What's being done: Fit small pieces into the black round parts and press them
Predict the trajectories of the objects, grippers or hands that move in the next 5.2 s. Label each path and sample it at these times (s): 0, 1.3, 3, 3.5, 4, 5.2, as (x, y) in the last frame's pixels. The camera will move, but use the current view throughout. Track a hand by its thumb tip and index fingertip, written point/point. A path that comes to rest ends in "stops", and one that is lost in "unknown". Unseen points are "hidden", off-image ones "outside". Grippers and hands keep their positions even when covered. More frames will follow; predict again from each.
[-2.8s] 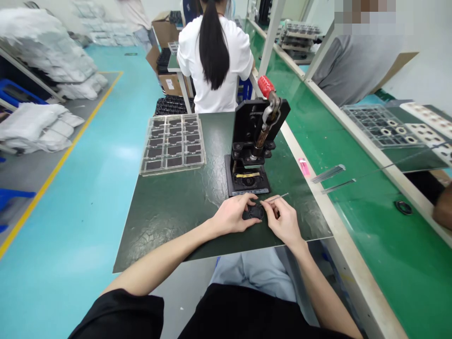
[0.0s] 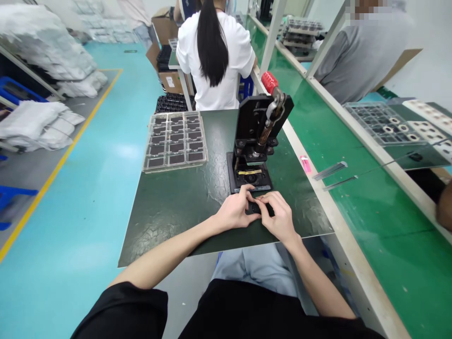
thin metal tool: (260, 199) (297, 198) (303, 156) (322, 134) (337, 117) hidden
black round part: (254, 207) (246, 175) (251, 175) (251, 175) (251, 175) hidden
red-handled press lever: (270, 82) (270, 82) (295, 129) (304, 98) (269, 79) (269, 79)
left hand: (259, 216)/(255, 191) (251, 181)/(239, 168) (250, 188)/(230, 159) (250, 187)/(230, 158) (250, 187)/(230, 159) (243, 185)/(226, 160)
right hand: (260, 201)/(258, 208) (291, 197)/(283, 194) (284, 139)/(290, 128) (302, 103)/(303, 80) (302, 110)/(293, 128) unknown

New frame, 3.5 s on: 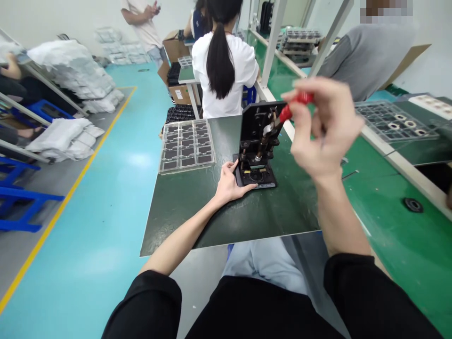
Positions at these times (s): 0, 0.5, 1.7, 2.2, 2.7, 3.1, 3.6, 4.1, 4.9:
thin metal tool: (317, 132) (331, 117) hidden (359, 158) (364, 170) (368, 181) (334, 186) (297, 192) (266, 172)
black round part: (257, 174) (257, 174) hidden (355, 141) (389, 154) stops
black round part: hidden hidden (306, 127) (306, 127) (314, 136) (304, 161) (282, 216) (263, 205) (263, 205)
red-handled press lever: (297, 103) (267, 90) stops
left hand: (256, 187)/(236, 161) (256, 187)/(237, 161) (249, 185)/(233, 162) (247, 185)/(230, 164) (246, 186)/(228, 165) (249, 185)/(235, 168) (272, 225)/(282, 211) (259, 202)/(259, 203) (272, 221)/(270, 204)
right hand: (294, 107)/(294, 89) (299, 113)/(292, 129) unknown

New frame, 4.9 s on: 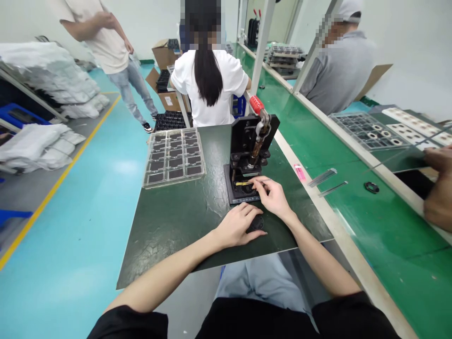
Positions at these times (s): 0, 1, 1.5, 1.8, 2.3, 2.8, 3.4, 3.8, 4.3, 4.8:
thin metal tool: (258, 183) (283, 196) (277, 212) (274, 210) (259, 179) (278, 193) (273, 207) (266, 214) (293, 211) (278, 206)
left hand: (266, 235)/(264, 216) (261, 235)/(259, 212) (262, 234)/(259, 212) (262, 234)/(259, 212) (262, 233)/(258, 212) (263, 235)/(259, 211) (263, 234)/(258, 204) stops
right hand: (255, 181)/(251, 188) (267, 196)/(266, 201) (266, 214)/(266, 221) (265, 215)/(266, 221) (251, 180)/(251, 186) (262, 196)/(264, 203) (264, 213)/(264, 217) (261, 215)/(262, 222) (287, 206)/(277, 196) (285, 206)/(278, 200)

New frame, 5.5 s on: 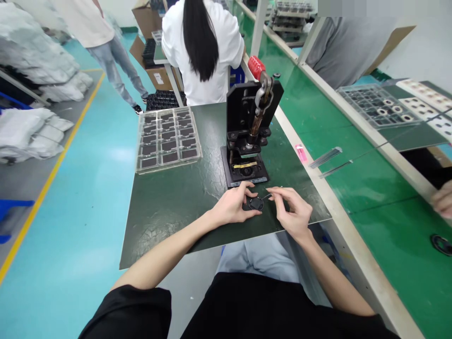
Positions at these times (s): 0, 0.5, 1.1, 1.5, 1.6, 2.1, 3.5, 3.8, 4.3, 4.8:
thin metal tool: (267, 196) (266, 195) (267, 196) (266, 198) (304, 183) (301, 183) (274, 46) hidden hidden hidden
black round part: (255, 203) (255, 203) (254, 204) (254, 203) (254, 203) (238, 169) (246, 170) stops
red-handled press lever: (256, 67) (256, 67) (256, 67) (256, 67) (256, 67) (256, 67) (253, 69) (294, 100) (293, 82) (255, 65)
left hand: (260, 215)/(254, 189) (260, 215)/(254, 189) (259, 216)/(254, 191) (259, 215)/(252, 192) (258, 214)/(252, 193) (246, 175)/(228, 162) (246, 181)/(223, 156) stops
right hand: (275, 196)/(269, 191) (269, 196)/(272, 182) (265, 201)/(265, 206) (265, 198)/(266, 204) (286, 186)/(286, 191) (293, 181)/(284, 182) (266, 15)/(261, 59) (267, 113)/(277, 98) (280, 88)/(283, 64) (297, 84)/(288, 106)

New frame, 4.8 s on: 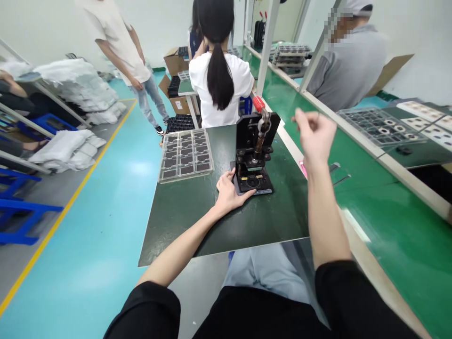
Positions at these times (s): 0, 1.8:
black round part: (254, 182) (390, 182)
right hand: (294, 112)/(289, 128) (383, 170)/(383, 183)

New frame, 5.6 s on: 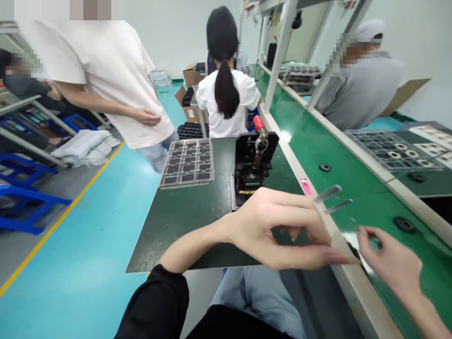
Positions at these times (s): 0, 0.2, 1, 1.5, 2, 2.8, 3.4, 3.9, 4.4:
thin metal tool: hidden (369, 185) hidden hidden (277, 189) (282, 187) (282, 218) (270, 220) (278, 217)
black round part: (325, 168) (325, 168) (391, 255) (261, 235) (263, 233) (264, 229) stops
left hand: (342, 255)/(316, 252) (293, 236)/(280, 238) (268, 231)/(263, 233) (257, 215)/(257, 216) (269, 242)/(271, 230) (269, 241)/(268, 222) (267, 239)/(266, 220) (266, 238)/(264, 218) (268, 240)/(263, 217)
right hand: (357, 231)/(355, 234) (346, 181)/(346, 182) (387, 250)/(388, 247) (259, 232)/(258, 225) (275, 186)/(266, 192) (269, 188)/(267, 192) (272, 219)/(273, 226) (269, 219)/(269, 227) (281, 221)/(272, 204)

